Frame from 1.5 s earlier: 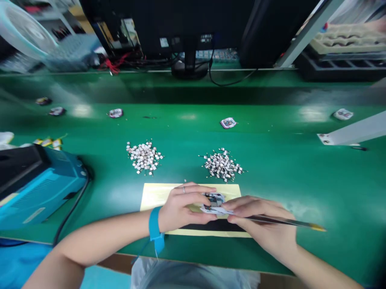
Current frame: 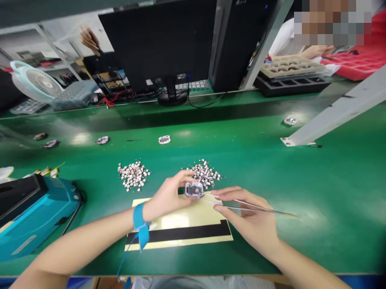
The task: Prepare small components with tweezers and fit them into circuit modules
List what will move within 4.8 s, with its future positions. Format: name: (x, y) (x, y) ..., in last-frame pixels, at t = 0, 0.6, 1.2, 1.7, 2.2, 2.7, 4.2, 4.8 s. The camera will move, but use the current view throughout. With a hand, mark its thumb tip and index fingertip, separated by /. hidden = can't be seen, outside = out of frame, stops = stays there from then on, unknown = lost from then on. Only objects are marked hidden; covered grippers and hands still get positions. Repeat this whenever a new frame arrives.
small circuit module in a pale casing: (194, 189) (188, 203) (191, 207) (189, 203) (188, 204) (189, 206) (188, 208) (187, 182)
metal tweezers with a yellow end: (253, 209) (220, 209) (219, 203) (219, 201) (224, 206) (228, 215) (228, 220) (240, 189)
left hand: (197, 195)/(197, 171) (192, 212)/(195, 198) (193, 218)/(186, 213) (192, 213)/(186, 213) (192, 216)/(188, 213) (193, 219)/(188, 212) (192, 221)/(187, 207) (188, 190)/(184, 188)
right hand: (215, 205)/(219, 201) (198, 214)/(197, 211) (198, 212)/(199, 206) (197, 214)/(199, 206) (199, 215)/(200, 209) (201, 221)/(197, 216) (200, 223)/(195, 220) (213, 192)/(219, 189)

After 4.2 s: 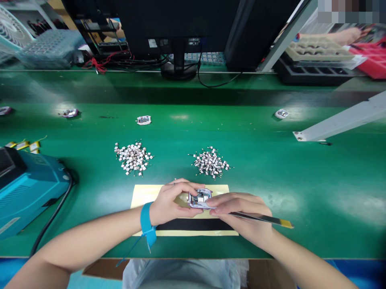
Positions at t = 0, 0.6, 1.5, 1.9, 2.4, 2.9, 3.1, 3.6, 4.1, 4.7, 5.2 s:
small circuit module in a pale casing: (200, 198) (199, 171) (180, 119) stops
metal tweezers with a yellow end: (252, 217) (268, 185) (241, 206) (230, 198) (217, 209) (194, 213) (194, 227) (193, 221) (211, 174) (204, 175) (212, 171)
yellow backing sheet with a black strip: (183, 210) (183, 210) (183, 210) (183, 210) (183, 210) (158, 218) (158, 216) (160, 209) (162, 214) stops
left hand: (204, 212)/(198, 197) (202, 180)/(197, 178) (151, 156)/(155, 152) (153, 157)/(153, 159) (177, 165)/(179, 163) (191, 193)/(198, 193) (193, 194)/(200, 194) (193, 185)/(200, 181) (192, 188)/(195, 179) (193, 190)/(195, 184) (193, 186)/(197, 179)
right hand: (215, 215)/(214, 214) (234, 185)/(244, 183) (219, 201)/(219, 201) (214, 194)/(216, 195) (222, 211)/(229, 218) (197, 220)/(199, 215) (208, 219)/(204, 220) (211, 218)/(206, 222) (200, 186)/(201, 188) (195, 188)/(198, 190) (199, 183)/(204, 183)

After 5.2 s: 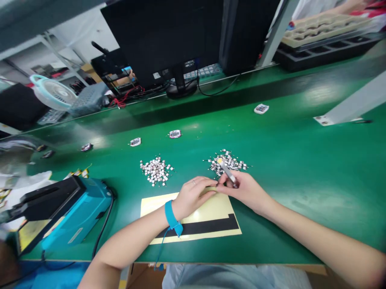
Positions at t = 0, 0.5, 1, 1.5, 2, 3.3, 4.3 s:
metal tweezers with a yellow end: (227, 172) (227, 217) (223, 226) (222, 190) (216, 182) (223, 177) (239, 163)
tiny white wired component: hidden hidden hidden (206, 180) (212, 191) (212, 193) hidden
left hand: (212, 189)/(214, 182) (168, 167)/(170, 171) (191, 172)/(196, 171) (209, 183)/(208, 183) (214, 197)/(210, 194) (214, 202)/(209, 198) (191, 170)/(196, 167)
right hand: (217, 185)/(222, 185) (235, 216)/(231, 216) (246, 215)/(231, 221) (220, 197)/(226, 200) (212, 191)/(212, 194) (213, 196)/(215, 191) (225, 176)/(229, 179)

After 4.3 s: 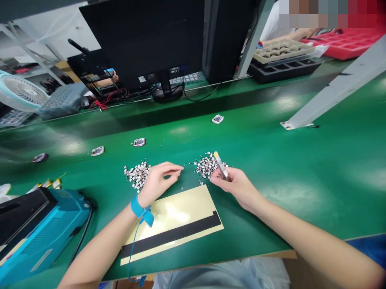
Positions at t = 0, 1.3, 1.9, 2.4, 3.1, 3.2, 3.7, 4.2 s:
metal tweezers with a yellow end: (221, 165) (211, 179) (220, 186) (214, 219) (213, 220) (213, 220) (214, 208) (207, 182)
tiny white wired component: (183, 169) (200, 191) hidden hidden hidden hidden hidden hidden
tiny white wired component: hidden hidden hidden hidden (198, 185) (198, 186) (196, 187) (200, 194)
left hand: (178, 174)/(183, 170) (198, 198)/(201, 192) (149, 163)/(153, 162) (155, 162)/(157, 162) (197, 186)/(198, 186) (198, 188)/(198, 188) (198, 190)/(195, 186) (199, 196)/(198, 193)
right hand: (210, 178)/(214, 181) (199, 198)/(207, 197) (211, 196)/(218, 195) (218, 220)/(212, 218) (223, 213)/(219, 217) (223, 213)/(216, 216) (213, 208)/(214, 210) (199, 195)/(205, 196)

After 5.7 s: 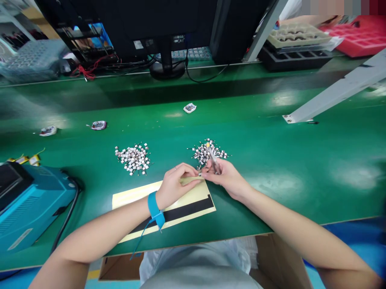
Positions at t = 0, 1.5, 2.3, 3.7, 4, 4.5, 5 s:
metal tweezers with a yellow end: (213, 158) (214, 158) (208, 161) (213, 179) (204, 206) (209, 184) (205, 167)
tiny white wired component: hidden (166, 153) (189, 170) hidden hidden hidden hidden
left hand: (198, 179)/(195, 177) (166, 153)/(169, 149) (187, 169)/(189, 169) (153, 147)/(150, 148) (167, 152)/(169, 150) (194, 178)/(194, 174) (196, 182)/(194, 177)
right hand: (202, 171)/(209, 166) (206, 168)/(209, 170) (200, 174)/(201, 175) (212, 184)/(212, 183) (214, 198)/(212, 199) (208, 188)/(207, 189) (196, 181)/(199, 183)

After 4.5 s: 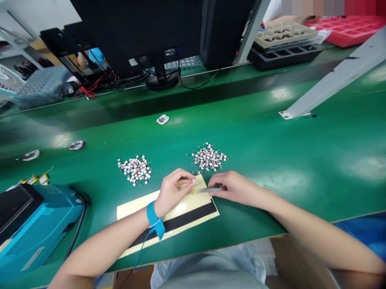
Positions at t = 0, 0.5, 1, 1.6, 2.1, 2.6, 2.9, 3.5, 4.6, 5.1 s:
metal tweezers with a yellow end: (210, 189) (204, 173) (208, 168) (213, 191) (208, 217) (210, 188) (208, 174) (216, 164) (203, 218) (211, 173)
yellow backing sheet with a black strip: (167, 214) (167, 214) (167, 214) (167, 214) (164, 216) (164, 215) (164, 215) (164, 215) (159, 219) (159, 222)
tiny white wired component: hidden hidden hidden hidden (193, 179) (198, 186) (197, 187) hidden hidden hidden
tiny white wired component: hidden hidden hidden hidden hidden hidden hidden hidden (182, 167) (196, 185)
left hand: (195, 185)/(194, 181) (197, 188)/(194, 183) (197, 190)/(198, 183) (146, 158)/(151, 157) (191, 180)/(194, 181) (199, 189)/(202, 184) (198, 190)/(199, 181) (193, 185)/(194, 177) (178, 169)/(183, 168) (194, 188)/(192, 182)
right hand: (210, 194)/(209, 195) (196, 188)/(200, 190) (197, 187)/(200, 180) (216, 189)/(212, 197) (220, 203)/(213, 206) (206, 195)/(209, 196) (197, 188)/(200, 191) (204, 178)/(211, 178) (212, 207)/(210, 211) (200, 186)/(200, 189)

